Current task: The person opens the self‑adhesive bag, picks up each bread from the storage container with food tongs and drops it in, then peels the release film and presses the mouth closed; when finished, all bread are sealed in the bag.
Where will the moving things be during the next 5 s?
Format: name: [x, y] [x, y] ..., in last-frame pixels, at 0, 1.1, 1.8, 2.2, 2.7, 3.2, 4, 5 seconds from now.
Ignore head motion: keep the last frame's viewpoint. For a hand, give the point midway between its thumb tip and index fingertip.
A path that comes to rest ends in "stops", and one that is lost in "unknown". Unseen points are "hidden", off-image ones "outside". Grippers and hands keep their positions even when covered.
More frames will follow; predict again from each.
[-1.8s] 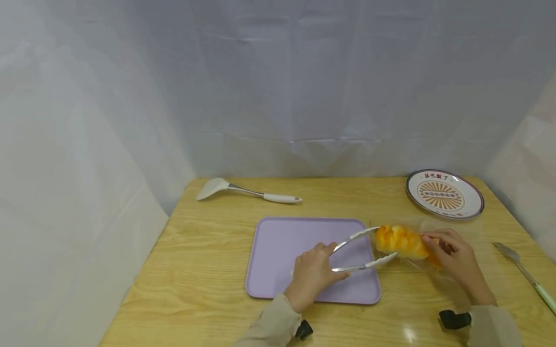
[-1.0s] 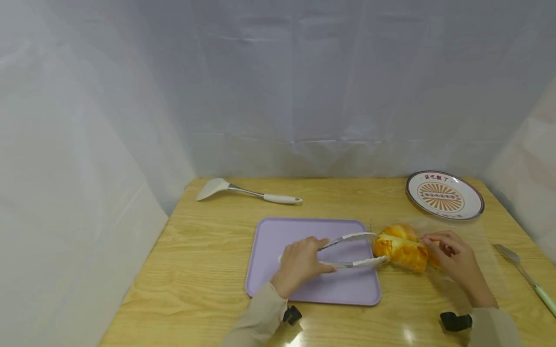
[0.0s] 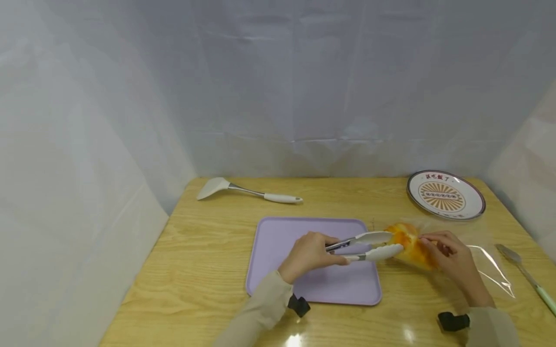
white-tipped metal food tongs: [349, 250] [343, 241] [346, 247] [343, 247] [321, 245] [256, 248] [180, 256] [175, 267]
left hand: [336, 249] [332, 238] [332, 245] [332, 245] [305, 244] [241, 249] [176, 259] unknown

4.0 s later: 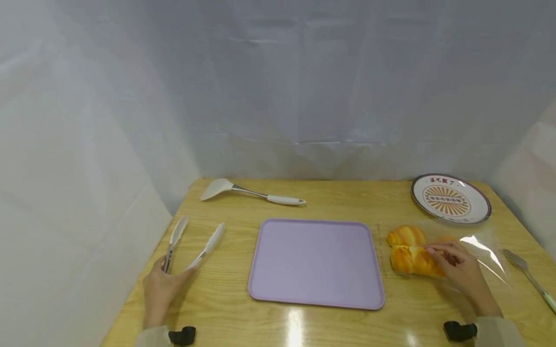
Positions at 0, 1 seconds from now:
white-tipped metal food tongs: [183, 256] [178, 268]

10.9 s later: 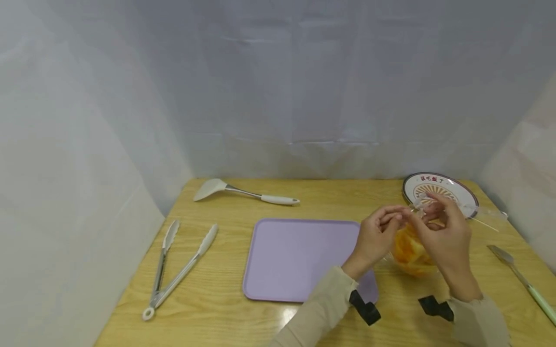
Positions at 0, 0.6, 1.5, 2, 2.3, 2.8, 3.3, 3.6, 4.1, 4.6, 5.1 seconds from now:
golden striped bread roll: hidden [418, 238] [421, 236] [413, 231] stops
thin clear release film strip: hidden [423, 214] [503, 216] hidden hidden hidden hidden hidden hidden hidden hidden
left hand: [393, 211] [396, 217] [383, 210] [373, 206] stops
right hand: [405, 202] [409, 202] [526, 207] unknown

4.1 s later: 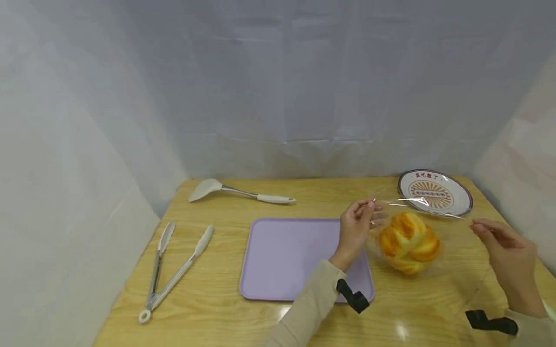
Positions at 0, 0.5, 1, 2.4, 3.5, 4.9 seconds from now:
clear self-adhesive plastic bag: [414, 235] [416, 241] [416, 243] [417, 245] [415, 250] [424, 273]
golden croissant-shaped bread: [425, 246] [429, 252] [429, 253] [430, 254] [429, 257] [438, 275]
golden striped bread roll: [407, 227] [411, 228] [410, 229] [411, 230] [408, 235] [407, 251]
golden ridged bread: [407, 265] [413, 275] [413, 275] [413, 276] [414, 277] [430, 301]
left hand: [367, 201] [372, 204] [368, 204] [372, 206] [381, 216] [384, 225]
right hand: [461, 221] [462, 214] [464, 212] [436, 207] [421, 219] [430, 222]

